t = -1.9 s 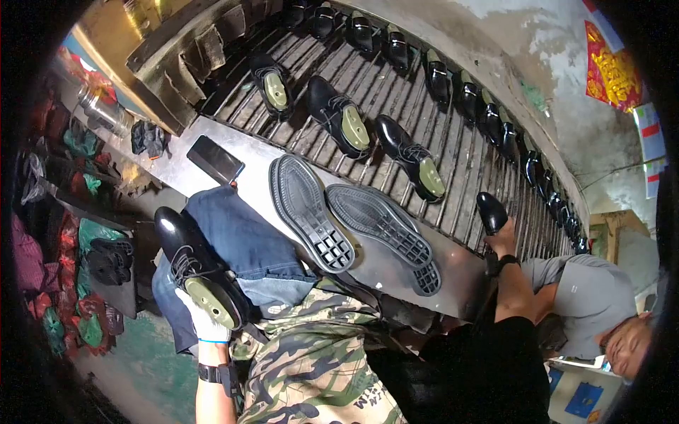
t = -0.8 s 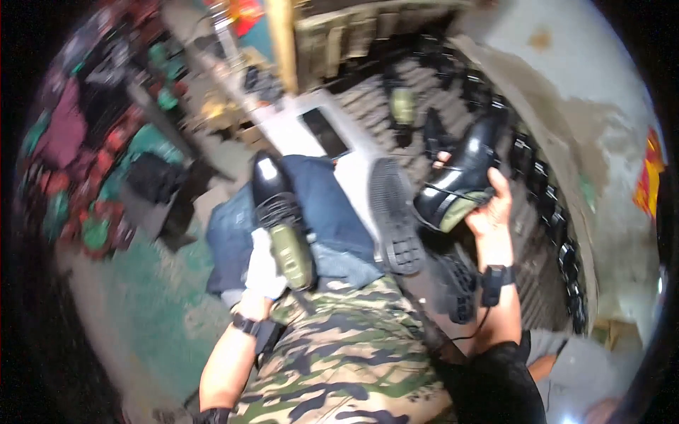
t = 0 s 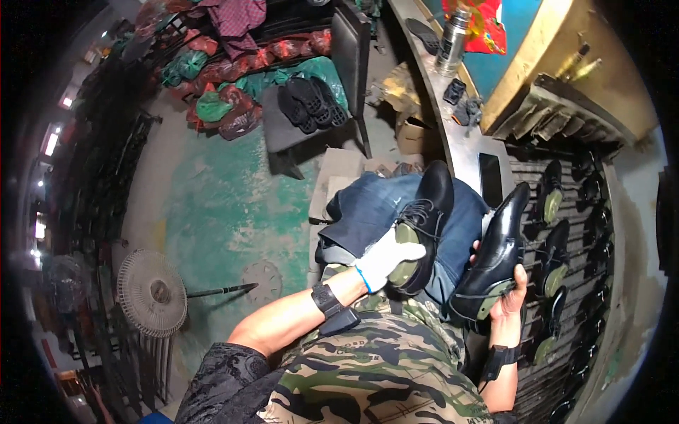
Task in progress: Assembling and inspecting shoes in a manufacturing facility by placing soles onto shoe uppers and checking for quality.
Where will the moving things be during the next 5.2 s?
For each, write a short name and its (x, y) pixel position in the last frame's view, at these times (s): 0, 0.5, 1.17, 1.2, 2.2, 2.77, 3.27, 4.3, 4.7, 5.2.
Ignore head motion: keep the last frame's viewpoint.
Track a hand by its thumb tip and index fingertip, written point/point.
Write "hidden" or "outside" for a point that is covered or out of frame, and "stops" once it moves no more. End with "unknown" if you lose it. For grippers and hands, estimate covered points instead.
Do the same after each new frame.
black leather shoe on green last: (422, 225) (350, 211) (174, 147) (166, 139) (85, 138) (96, 110) stops
black leather shoe on green last: (493, 254) (481, 228) (454, 217) (458, 218) (433, 192) (334, 90) (136, 81) hidden hidden hidden
black leather shoe on green last: (552, 260) (552, 260) (552, 260) (552, 260) (552, 260) (552, 260) (552, 260) (552, 260) (552, 260) (566, 287)
left hand: (424, 250)/(414, 221) (333, 214)/(382, 202) (214, 158)/(213, 151) (202, 144)/(200, 139) (95, 128)/(83, 144) (360, 175)/(325, 130) (219, 88)/(225, 85) (166, 73)/(153, 84) (302, 134)/(305, 121) (383, 172)/(385, 162)
right hand: (519, 267)/(493, 239) (495, 261)/(466, 221) (460, 262)/(452, 223) (460, 263)/(454, 224) (405, 184)/(419, 155) (362, 157)/(375, 118) (326, 163)/(334, 109) (501, 270)/(502, 263) (555, 306)/(561, 303) (551, 300)/(549, 299)

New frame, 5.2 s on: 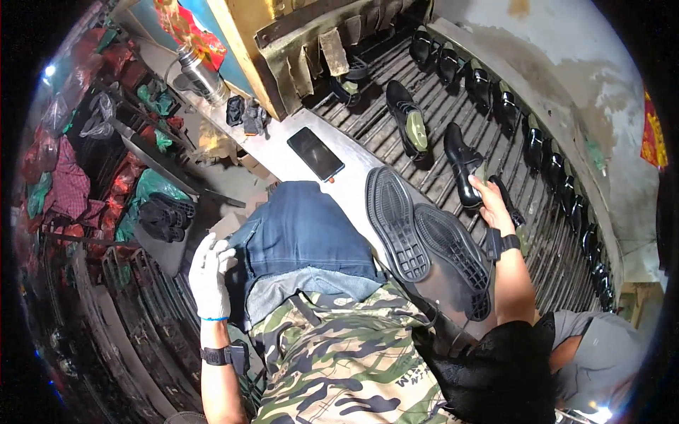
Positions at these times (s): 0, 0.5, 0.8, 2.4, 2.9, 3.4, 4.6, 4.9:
black leather shoe on green last: (465, 164) (206, 198) (125, 288) hidden hidden hidden hidden hidden
black leather shoe on green last: (505, 199) hidden hidden hidden hidden (187, 200) hidden hidden
left hand: (212, 251)/(213, 236) (328, 230)/(254, 207) (184, 264)/(179, 257) (113, 305)/(103, 311) (187, 264)/(164, 247) (258, 246)/(243, 231) (104, 304)/(88, 309) (235, 262)/(230, 245)
right hand: (471, 179)/(470, 178) (306, 234)/(311, 177) (242, 286)/(200, 258) (253, 121)/(350, 75) (522, 185)/(525, 183) (227, 289)/(183, 240) (317, 226)/(299, 210) (312, 241)/(298, 223)

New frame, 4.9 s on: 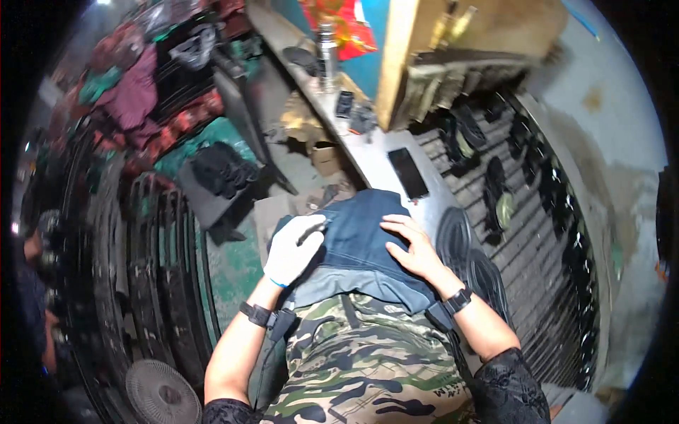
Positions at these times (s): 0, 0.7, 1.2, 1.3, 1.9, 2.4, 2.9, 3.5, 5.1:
black rubber sole: (453, 240) (453, 240) (453, 240) (453, 240) (453, 240) (453, 240) (453, 240) (445, 256) hidden
black rubber sole: (470, 125) (472, 122) (528, 147) (539, 151) (542, 160) (491, 129) (459, 152) stops
left hand: (316, 236)/(317, 220) (339, 243)/(341, 232) (338, 241)/(340, 231) unknown
right hand: (390, 245)/(385, 225) (464, 143)/(482, 129) (498, 201)/(536, 189) (503, 204)/(544, 195) (509, 205)/(551, 196) (478, 138)/(492, 133) (485, 223)/(483, 217) (446, 267)/(467, 240) (501, 281)/(507, 284)

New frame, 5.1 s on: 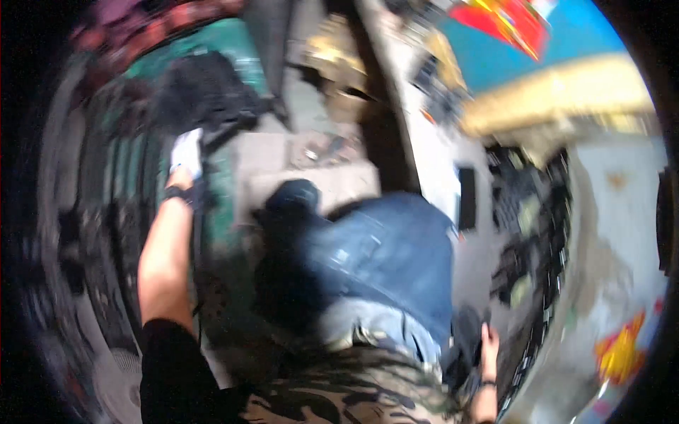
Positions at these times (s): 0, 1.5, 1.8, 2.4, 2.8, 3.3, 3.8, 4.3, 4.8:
black rubber sole: hidden (514, 343) (464, 325) (531, 338) (499, 322) (493, 325) (489, 316) (465, 313) (435, 303)
black rubber sole: (491, 343) (491, 343) (491, 343) (502, 324) (459, 319) (468, 317) (462, 316) (469, 288) (460, 290)
left hand: (200, 135)/(200, 132) (384, 306)/(387, 271) (391, 307)/(394, 276) (454, 357)/(469, 297) (439, 337)/(447, 286) (431, 327)/(445, 289) (426, 318)/(439, 283) (413, 318)/(429, 288) (386, 313)/(403, 279)
right hand: (484, 326)/(484, 326) (523, 323)/(531, 304) (470, 307)/(484, 292) (547, 293)/(550, 268) (527, 260)/(521, 240) (524, 262)/(519, 237) (518, 261)/(515, 235) (514, 264)/(501, 241) (477, 276)/(473, 249)

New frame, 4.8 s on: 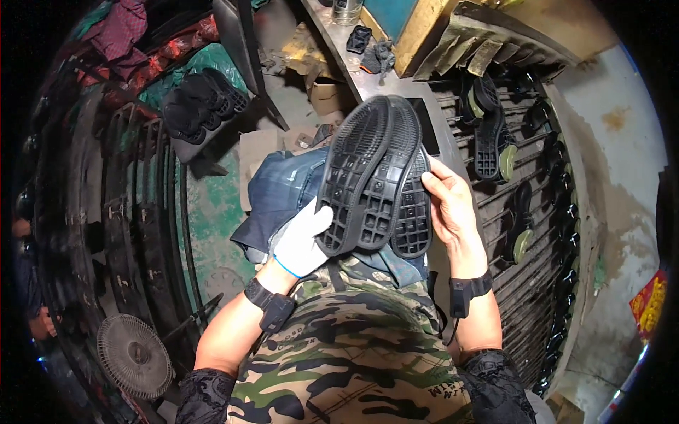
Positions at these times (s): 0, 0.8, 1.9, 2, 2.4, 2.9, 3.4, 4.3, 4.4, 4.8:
black leather shoe on green last: (519, 225) (519, 225) (519, 225) (519, 225) (519, 225) (519, 225) (518, 241) (223, 99) (127, 160) hidden
black rubber sole: (350, 175) (324, 155) (186, 86) (190, 81) (202, 86) hidden hidden (206, 83) stops
black rubber sole: (410, 191) (402, 154) (210, 75) (209, 68) (215, 82) hidden hidden hidden hidden hidden
left hand: (327, 213)/(348, 190) (304, 215)/(323, 190) (198, 94)/(197, 78) (197, 84)/(196, 71) (216, 86)/(198, 90) (254, 116)/(258, 106) (292, 169)/(297, 154) (315, 173)/(290, 154) (208, 180)/(200, 158) (39, 275)/(43, 304)
right hand: (424, 174)/(415, 154) (430, 156)/(421, 136) (327, 96)/(342, 70) (343, 96)/(356, 73) (381, 122)/(386, 105) (405, 157)/(405, 142) (514, 251)/(521, 247) (341, 179)/(301, 112) (247, 215)/(235, 122) (373, 136)/(368, 119)

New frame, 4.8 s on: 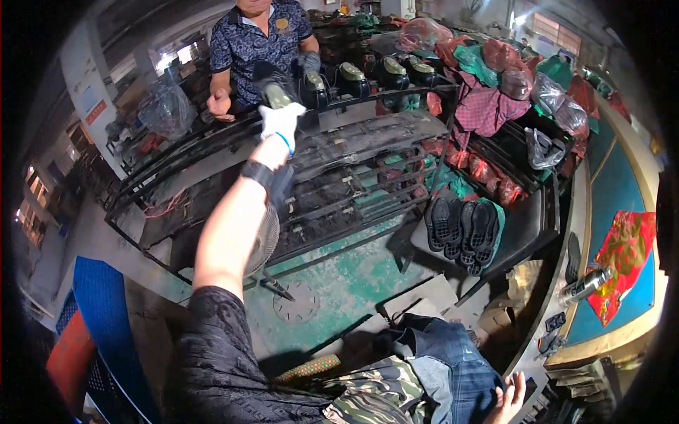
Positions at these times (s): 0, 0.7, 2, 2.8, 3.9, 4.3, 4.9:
black leather shoe on green last: (274, 89) hidden hidden hidden (257, 109) (257, 109) hidden
black leather shoe on green last: outside outside outside outside (215, 111) (224, 113) hidden
black rubber sole: (555, 415) (555, 415) outside outside stops
left hand: (301, 110)/(264, 108) (389, 120)/(386, 102) (472, 350)/(476, 347) (473, 372)/(480, 367) (236, 113)/(198, 120) (230, 114)/(218, 104) (447, 303)/(455, 298)
right hand: (511, 384)/(517, 374) (503, 423)/(510, 417) outside outside (513, 402)/(529, 390) (498, 415)/(511, 405) outside

